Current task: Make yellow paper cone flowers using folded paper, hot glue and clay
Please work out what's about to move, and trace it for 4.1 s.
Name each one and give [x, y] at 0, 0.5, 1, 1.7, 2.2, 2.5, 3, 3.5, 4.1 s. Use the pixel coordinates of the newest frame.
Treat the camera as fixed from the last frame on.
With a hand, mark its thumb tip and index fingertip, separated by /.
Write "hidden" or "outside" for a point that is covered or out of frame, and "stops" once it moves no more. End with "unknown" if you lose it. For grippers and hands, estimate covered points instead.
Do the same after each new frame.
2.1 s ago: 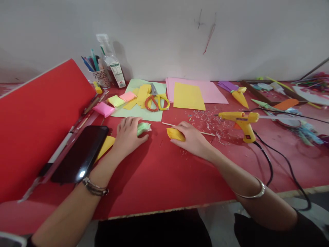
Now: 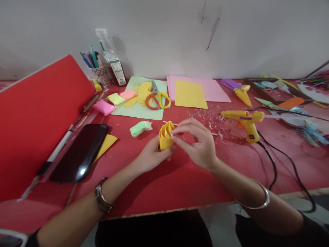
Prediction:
yellow paper cone flower: [166, 137] [165, 137] [165, 137] [164, 139] [165, 139] [164, 135] [165, 146] [181, 126] [177, 131]
green clay packet: [140, 128] [140, 128] [140, 128] [140, 128] [140, 128] [140, 128] [140, 128] [143, 128] [148, 127]
small green clay ball: [172, 134] [172, 133] [172, 135] [170, 137] [170, 137] [171, 129] [164, 140] [177, 120] hidden
left hand: [174, 147]/[171, 149] [174, 146]/[170, 146] [174, 146]/[170, 146] [170, 146]/[174, 134] [169, 146]/[174, 135] [171, 145]/[168, 147] [174, 160]/[173, 164] [151, 126]/[151, 123] [150, 130]/[150, 122]
right hand: [173, 137]/[171, 136] [174, 136]/[170, 134] [173, 137]/[174, 131] [173, 136]/[174, 138] [173, 137]/[174, 138] [177, 134]/[177, 131] [168, 154]/[164, 142] [178, 131]/[179, 122] [177, 129]/[179, 117]

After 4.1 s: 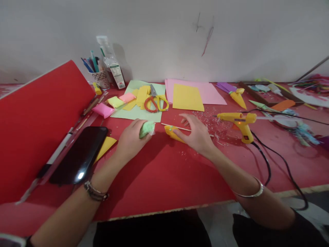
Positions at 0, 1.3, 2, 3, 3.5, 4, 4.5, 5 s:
yellow paper cone flower: [175, 133] [179, 135] [179, 135] [177, 125] [158, 135] [152, 139] [153, 140] [159, 142]
green clay packet: [147, 129] [149, 130] [141, 126] [136, 126] stops
small green clay ball: hidden [173, 127] [173, 127] [176, 120] [162, 124] [145, 129] [152, 129] [159, 140]
left hand: [149, 132]/[148, 125] [149, 133]/[147, 128] [142, 131]/[140, 116] [156, 136]/[157, 127] [164, 136]/[163, 135] [160, 134]/[156, 126] [165, 141]/[162, 136] [171, 150]/[167, 127]
right hand: [175, 131]/[177, 120] [183, 122]/[176, 124] [184, 122]/[179, 122] [173, 131]/[174, 132] [162, 142]/[156, 140] [171, 133]/[163, 132] [172, 136]/[171, 133] [168, 140]/[166, 141]

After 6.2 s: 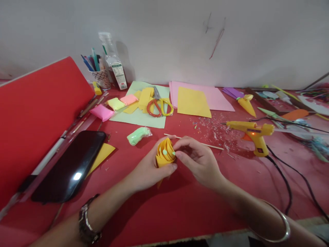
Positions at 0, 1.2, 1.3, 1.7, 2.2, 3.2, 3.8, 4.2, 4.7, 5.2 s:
yellow paper cone flower: [164, 155] [166, 157] [165, 157] [163, 156] [173, 170] [181, 135] [172, 137] stops
green clay packet: [139, 135] [139, 135] [139, 135] [139, 135] [139, 135] [139, 135] [159, 141] [164, 145] [166, 150] [164, 149]
small green clay ball: [164, 152] [167, 153] [166, 154] [166, 155] [169, 164] hidden hidden hidden hidden hidden
small green clay ball: [174, 154] hidden hidden [174, 154] [167, 176] hidden hidden hidden hidden hidden
left hand: [177, 166]/[176, 140] [181, 169]/[178, 140] [180, 169]/[178, 139] [177, 164]/[172, 133] [174, 169]/[176, 154] [153, 141]/[146, 120] [157, 143]/[158, 136] [167, 150]/[164, 142] [163, 151]/[167, 149] [167, 150]/[167, 143]
right hand: [176, 152]/[174, 151] [173, 156]/[173, 160] [173, 156]/[173, 161] [182, 157]/[175, 150] [166, 182]/[161, 144] [178, 152]/[180, 128] [179, 146]/[173, 141] [175, 149]/[166, 148] [166, 161]/[163, 158] [169, 154]/[165, 147]

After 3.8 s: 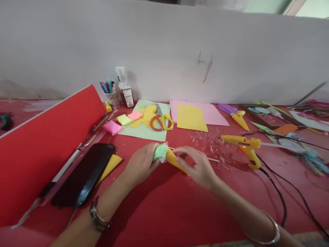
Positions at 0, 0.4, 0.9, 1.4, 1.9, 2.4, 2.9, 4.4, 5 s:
green clay packet: [160, 152] [164, 155] [166, 160] [164, 159] [167, 165] [152, 150] [149, 147] stops
small green clay lump: hidden hidden hidden hidden hidden [182, 154] [179, 157] hidden [179, 148]
left hand: [159, 155]/[159, 148] [167, 160]/[164, 153] [163, 161]/[167, 159] [167, 160]/[167, 154] [165, 160]/[167, 162] [156, 152]/[154, 148] [153, 149]/[150, 144] stops
right hand: [177, 157]/[172, 153] [173, 160]/[166, 158] [166, 170]/[164, 168] [168, 164]/[165, 157] [170, 171]/[169, 176] [189, 148]/[183, 160] [173, 159]/[169, 155] [182, 147]/[178, 144] [178, 150]/[172, 145]

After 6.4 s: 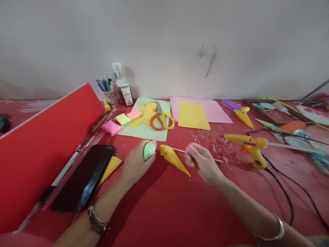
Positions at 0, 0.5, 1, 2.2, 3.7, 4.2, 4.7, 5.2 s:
small green clay lump: [185, 151] [184, 149] [185, 151] hidden [190, 147] [189, 146] [187, 146] [194, 143]
right hand: [186, 146]/[187, 156] [185, 147]/[182, 150] [182, 152]/[179, 149] [187, 146]/[186, 149] [185, 147]/[184, 141] [185, 147]/[183, 145] [186, 147]/[184, 141] [191, 143]/[194, 143]

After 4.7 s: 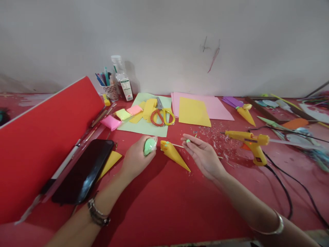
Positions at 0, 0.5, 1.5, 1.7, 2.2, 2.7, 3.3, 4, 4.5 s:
small green clay lump: [188, 141] [195, 139] [188, 141] [189, 139] [185, 142] [185, 142] [188, 143] [187, 142] [187, 145]
right hand: [187, 143]/[185, 137] [192, 138]/[194, 139] [187, 142]/[188, 140] [189, 139]/[185, 138] [186, 142]/[182, 142] [185, 143]/[183, 141] [188, 139]/[185, 147] [185, 143]/[188, 142] [182, 145]/[184, 146]

